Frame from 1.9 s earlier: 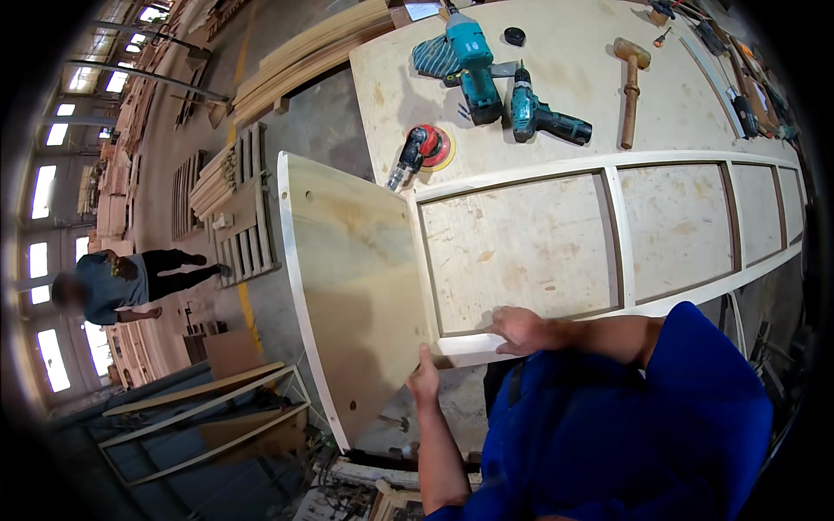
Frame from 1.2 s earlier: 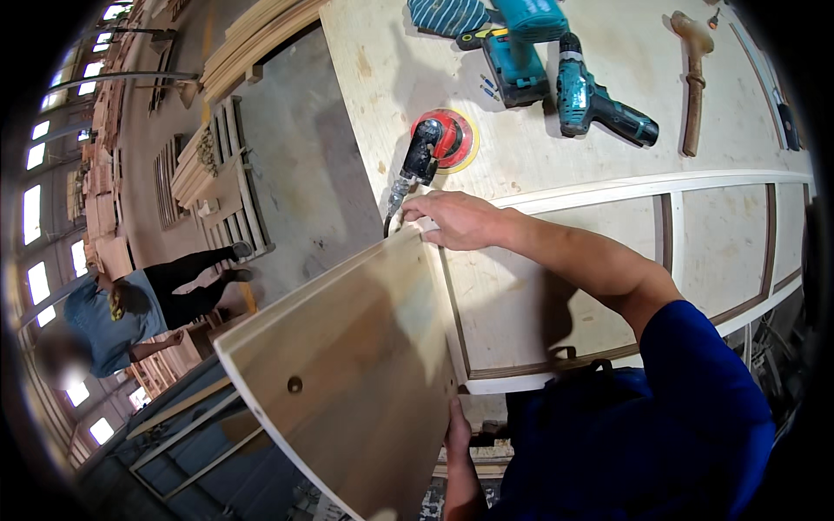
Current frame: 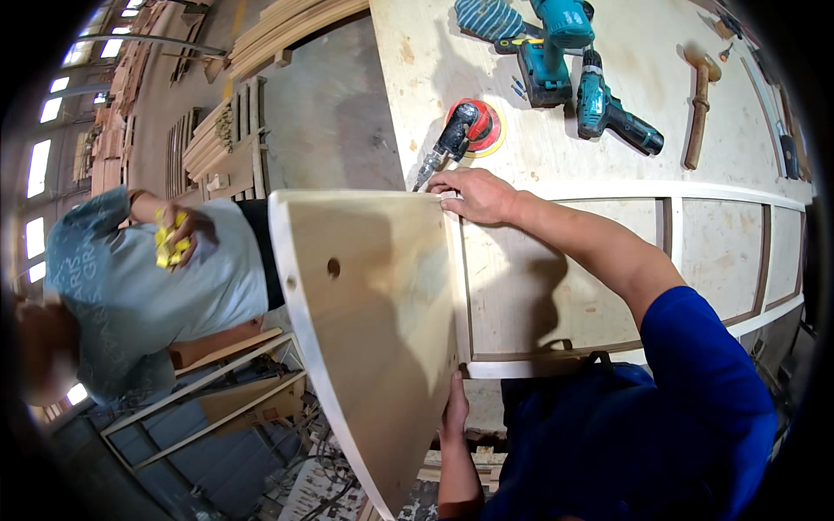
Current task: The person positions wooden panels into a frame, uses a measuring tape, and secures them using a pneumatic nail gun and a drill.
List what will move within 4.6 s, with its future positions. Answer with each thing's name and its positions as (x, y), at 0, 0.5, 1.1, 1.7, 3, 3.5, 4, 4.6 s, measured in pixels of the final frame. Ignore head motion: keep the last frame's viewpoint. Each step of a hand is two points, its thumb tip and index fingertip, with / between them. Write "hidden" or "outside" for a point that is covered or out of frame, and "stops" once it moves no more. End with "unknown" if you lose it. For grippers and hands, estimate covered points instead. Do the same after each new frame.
square wooden panel with corner holes: (378, 326) (402, 279) (392, 251) (387, 272) (407, 243) (407, 286) (495, 309) (375, 399)
left hand: (457, 374)/(445, 365) (455, 353)/(442, 343) (452, 344)/(439, 333) (448, 349)/(435, 339) (459, 341)/(447, 324) (459, 341)/(450, 330) (488, 361)/(474, 317) (392, 480)/(370, 429)
right hand: (447, 204)/(434, 185) (546, 332)/(535, 309) (551, 343)/(545, 320) (550, 349)/(546, 324) (485, 433)/(457, 424) (342, 370)/(396, 247) (531, 386)/(507, 307) (496, 413)/(437, 424)

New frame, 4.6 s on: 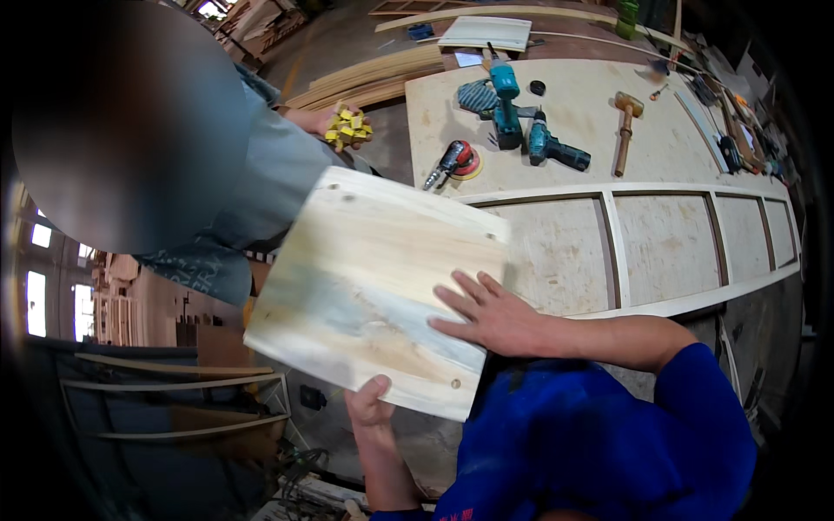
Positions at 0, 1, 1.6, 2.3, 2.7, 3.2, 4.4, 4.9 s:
square wooden panel with corner holes: (384, 287) (395, 264) (395, 255) (394, 252) (399, 243) (383, 254) (395, 274) (397, 277)
left hand: (382, 379)/(371, 333) (431, 349)/(422, 334) (428, 354)/(420, 339) (426, 354)/(412, 338) (428, 346)/(418, 334) (406, 341)/(396, 335) (378, 335)/(378, 328) (381, 331)/(387, 325)
right hand: (477, 326)/(429, 316) (441, 219)/(432, 202) (442, 213)/(431, 203) (440, 212)/(428, 200) (489, 274)/(483, 254) (518, 324)/(515, 311) stops

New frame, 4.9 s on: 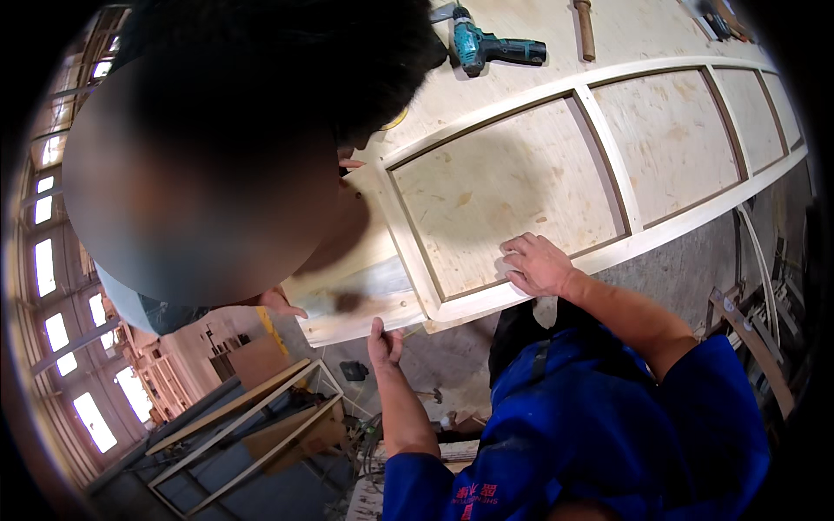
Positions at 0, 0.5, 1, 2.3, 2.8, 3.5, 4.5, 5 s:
square wooden panel with corner holes: (354, 276) (336, 276) (336, 276) (336, 276) (336, 276) (543, 152) (556, 141) (550, 142)
left hand: (373, 318)/(378, 306) (468, 349)/(473, 351) (485, 355)/(489, 355) (464, 334)/(465, 332) (439, 314)/(441, 315) (452, 280)/(419, 279) (444, 283)/(410, 283) (445, 282)/(411, 285)
right hand: (514, 277)/(509, 263) (513, 270)/(508, 259) (511, 267)/(507, 258) (605, 246)/(601, 236) (600, 215)/(599, 205) (582, 198)/(583, 206) (592, 182)/(577, 183) (591, 194)/(583, 205)

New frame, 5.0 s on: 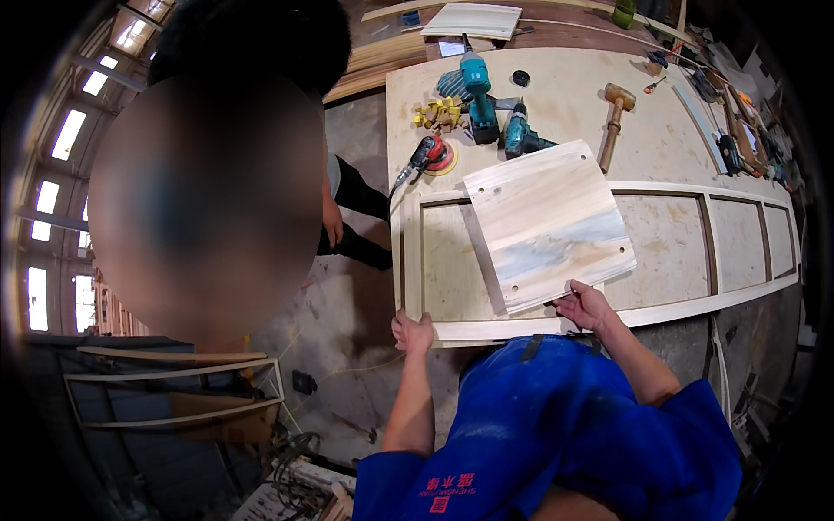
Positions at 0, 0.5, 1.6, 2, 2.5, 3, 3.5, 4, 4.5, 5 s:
right hand: (572, 279)/(563, 287) (578, 282)/(575, 294) (579, 282)/(575, 293) (579, 281)/(576, 294) (579, 280)/(577, 294) (579, 280)/(577, 295) (580, 282)/(578, 295) (575, 279)/(575, 292) (576, 277)/(574, 289) (562, 278)/(559, 283)

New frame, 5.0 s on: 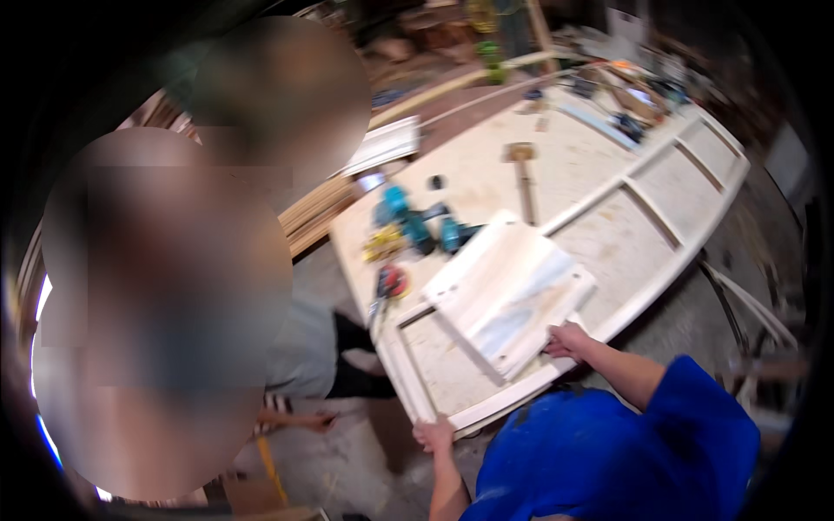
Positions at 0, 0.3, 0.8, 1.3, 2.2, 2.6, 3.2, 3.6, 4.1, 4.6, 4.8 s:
left hand: (444, 415)/(417, 421) (441, 415)/(414, 420) (437, 415)/(411, 420) (432, 420)/(408, 423) (444, 424)/(419, 427) (430, 423)/(403, 429) (428, 399)/(406, 404) (421, 405)/(402, 411) (432, 389)/(408, 395) (435, 381)/(409, 387) (424, 395)/(397, 404)
right hand: (548, 328)/(548, 334) (550, 330)/(549, 335) (548, 331)/(548, 339) (547, 334)/(548, 340) (555, 323)/(550, 331) (576, 324)/(575, 323) (584, 324)/(588, 328) (583, 326)/(587, 329) (582, 328)/(586, 332) (585, 331)/(589, 333) (579, 328)/(583, 329)

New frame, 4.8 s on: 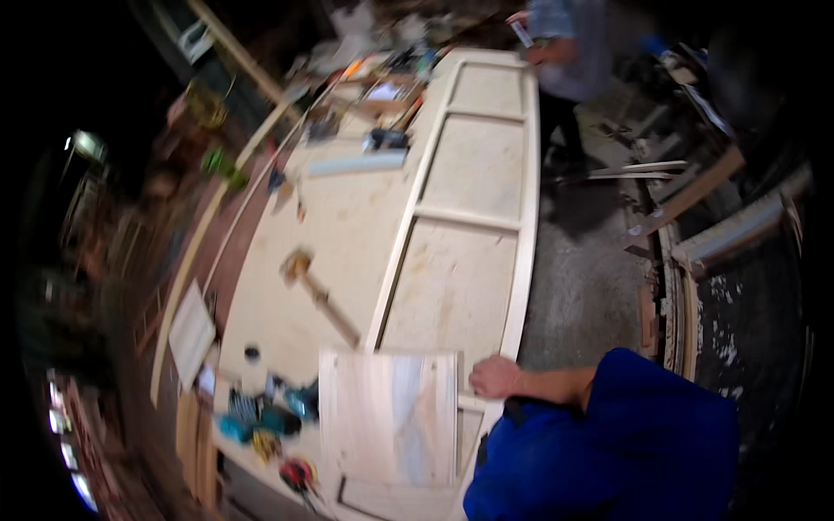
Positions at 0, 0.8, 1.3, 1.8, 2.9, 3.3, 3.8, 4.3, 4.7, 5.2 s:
square wooden panel with corner holes: (388, 417) (402, 402) (409, 401) (525, 247) (535, 96) (523, 66) (520, 44) (512, 33) (511, 38) (515, 42)
left hand: (406, 516)/outside (429, 455)/(430, 454) (431, 463)/(424, 456) (538, 335)/(519, 338) (483, 139)/(479, 137) (488, 103)/(482, 102) (492, 71)/(488, 73) (496, 116)/(481, 111) (498, 124)/(484, 122) (499, 122)/(489, 119)
right hand: (477, 387)/(483, 383) (493, 371)/(495, 365) (463, 369)/(457, 368) (569, 262)/(552, 265) (575, 114)/(562, 112) (562, 82)/(554, 79) (554, 54)/(546, 51) (544, 50)/(541, 52) (542, 66)/(543, 69) (548, 70)/(549, 73)

